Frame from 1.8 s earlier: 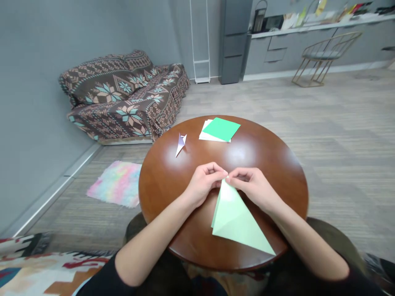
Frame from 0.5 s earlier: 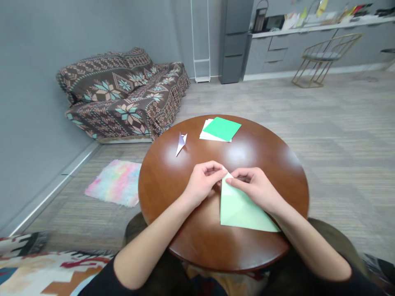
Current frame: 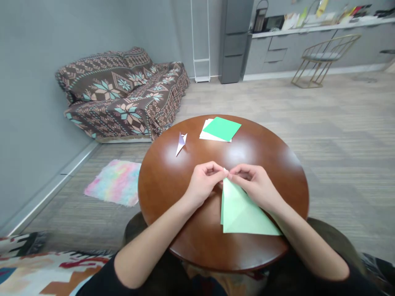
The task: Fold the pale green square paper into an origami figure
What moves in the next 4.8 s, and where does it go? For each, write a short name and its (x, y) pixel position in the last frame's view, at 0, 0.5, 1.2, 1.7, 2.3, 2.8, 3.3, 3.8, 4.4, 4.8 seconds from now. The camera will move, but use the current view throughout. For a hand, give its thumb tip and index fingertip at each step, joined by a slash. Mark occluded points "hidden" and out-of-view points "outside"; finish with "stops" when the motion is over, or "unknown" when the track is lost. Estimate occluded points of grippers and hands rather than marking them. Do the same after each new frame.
pale green square paper: (243, 212) (243, 215) (230, 193) (217, 179) (227, 184) (226, 186) (218, 172) (216, 170) (218, 173) (213, 171)
left hand: (231, 174)/(225, 178) (228, 170)/(223, 176) (226, 167)/(221, 173) (212, 156)/(207, 160) (217, 160)/(210, 166) (221, 163)/(217, 165) (205, 154)/(201, 154) (201, 152)/(197, 153) (203, 153)/(200, 154) (194, 151)/(192, 152)
right hand: (228, 178)/(230, 182) (231, 179)/(231, 183) (234, 179)/(234, 183) (245, 182)/(245, 186) (236, 176)/(234, 182) (237, 177)/(236, 182) (251, 172)/(249, 177) (255, 161)/(250, 160) (244, 171)/(244, 176) (243, 173)/(244, 177)

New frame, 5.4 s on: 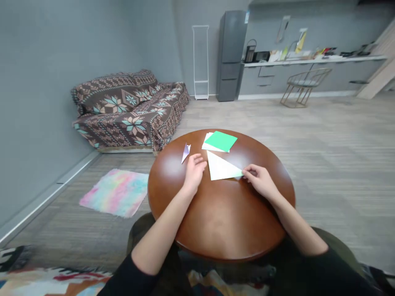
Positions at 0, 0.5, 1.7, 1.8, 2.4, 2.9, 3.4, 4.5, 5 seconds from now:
pale green square paper: (221, 168) (225, 173) (224, 160) (226, 158) (227, 165) (228, 167) (223, 165) (218, 160) (218, 161)
left hand: (207, 162)/(201, 156) (230, 187)/(228, 158) (214, 166)/(219, 160) (214, 164)/(217, 162) (211, 158)/(211, 157) (214, 158)/(212, 150) (206, 150)/(207, 154) (215, 156)/(212, 152) (215, 156)/(213, 154)
right hand: (242, 172)/(243, 175) (235, 162)/(240, 164) (236, 151)/(241, 153) (240, 152)/(247, 154) (242, 158)/(242, 157) (237, 159)/(235, 158) (234, 159)/(234, 165) (229, 157)/(227, 157) (227, 157)/(226, 157)

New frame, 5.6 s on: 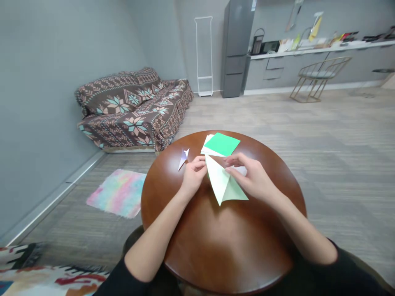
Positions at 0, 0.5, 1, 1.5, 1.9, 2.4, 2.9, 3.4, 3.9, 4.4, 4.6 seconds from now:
pale green square paper: (222, 182) (227, 184) (217, 176) (217, 166) (213, 172) (218, 175) (217, 178) (218, 180) (220, 181) (221, 177) (220, 177)
left hand: (214, 167)/(213, 170) (222, 174)/(227, 165) (214, 164)/(219, 159) (205, 160)/(210, 156) (209, 161)/(220, 159) (217, 166)/(219, 159) (216, 164)/(216, 162) (212, 161)/(214, 161) (196, 154)/(203, 156) (216, 165)/(215, 162) (216, 165)/(214, 163)
right hand: (227, 169)/(228, 166) (228, 172)/(231, 175) (217, 190)/(218, 177) (227, 180)/(218, 173) (219, 176)/(215, 178) (225, 169)/(230, 174) (225, 174)/(227, 176) (224, 171)/(227, 178) (225, 173)/(229, 180) (227, 170)/(231, 172) (227, 171)/(235, 181)

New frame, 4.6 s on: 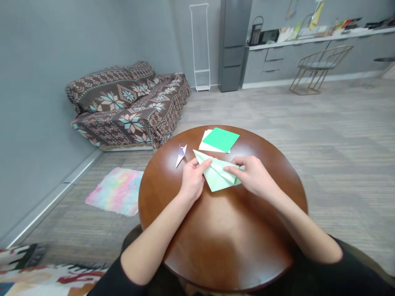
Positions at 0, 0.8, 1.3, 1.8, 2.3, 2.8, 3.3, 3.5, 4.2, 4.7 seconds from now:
pale green square paper: (218, 173) (221, 171) (221, 174) (222, 175) (224, 178) (224, 182) (225, 183) (223, 183) (225, 181) (227, 184)
left hand: (213, 161)/(212, 159) (212, 160)/(212, 162) (212, 161)/(211, 162) (207, 157)/(208, 162) (214, 160)/(213, 163) (215, 162)/(216, 164) (217, 163)/(217, 166) (214, 161)/(216, 164) (212, 161)/(212, 163) (214, 163)/(211, 165)
right hand: (225, 167)/(234, 177) (229, 167)/(232, 175) (228, 168)/(233, 178) (228, 170)/(233, 180) (225, 170)/(228, 179) (225, 171)/(228, 181) (223, 172)/(226, 180) stops

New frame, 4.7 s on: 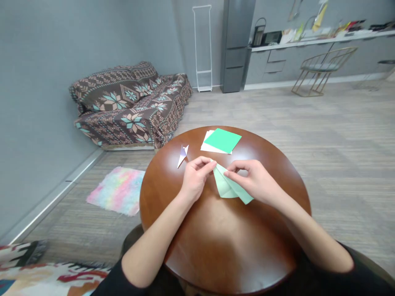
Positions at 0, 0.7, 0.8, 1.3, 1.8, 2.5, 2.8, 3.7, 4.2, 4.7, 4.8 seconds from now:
pale green square paper: (230, 185) (228, 187) (225, 185) (224, 181) (236, 183) (240, 190) (238, 189) (241, 185) stops
left hand: (217, 163)/(213, 165) (214, 162)/(211, 164) (213, 160)/(210, 162) (217, 164)/(216, 165) (220, 168)/(217, 167) (227, 207)/(225, 184) (233, 207)/(225, 184) (220, 200)/(218, 184) (221, 197)/(216, 181) (224, 202)/(223, 186) (225, 201)/(223, 188)
right hand: (227, 173)/(228, 181) (226, 175)/(227, 183) (225, 175)/(229, 183) (225, 171)/(222, 167) (234, 170)/(230, 172) (231, 177)/(228, 180) (239, 175)/(234, 177) (235, 196)/(225, 184) (234, 195)/(226, 184) (231, 194)/(225, 185) (228, 194)/(223, 185)

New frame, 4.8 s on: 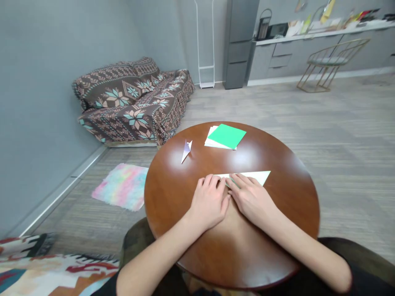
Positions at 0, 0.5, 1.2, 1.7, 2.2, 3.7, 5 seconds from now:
pale green square paper: (247, 179) (243, 181) (242, 187) (241, 190) (241, 190) (239, 189) (246, 190)
left hand: (229, 196)/(228, 183) (223, 194)/(224, 181) (232, 199)/(233, 184) (229, 197)/(233, 184) (227, 196)/(232, 186) (207, 181)/(218, 177) (233, 171)/(224, 164)
right hand: (232, 189)/(228, 181) (236, 193)/(237, 187) (246, 189)/(240, 190) (241, 189)/(237, 189) (242, 191)/(238, 191) (243, 192)/(238, 193) (250, 183)/(251, 190)

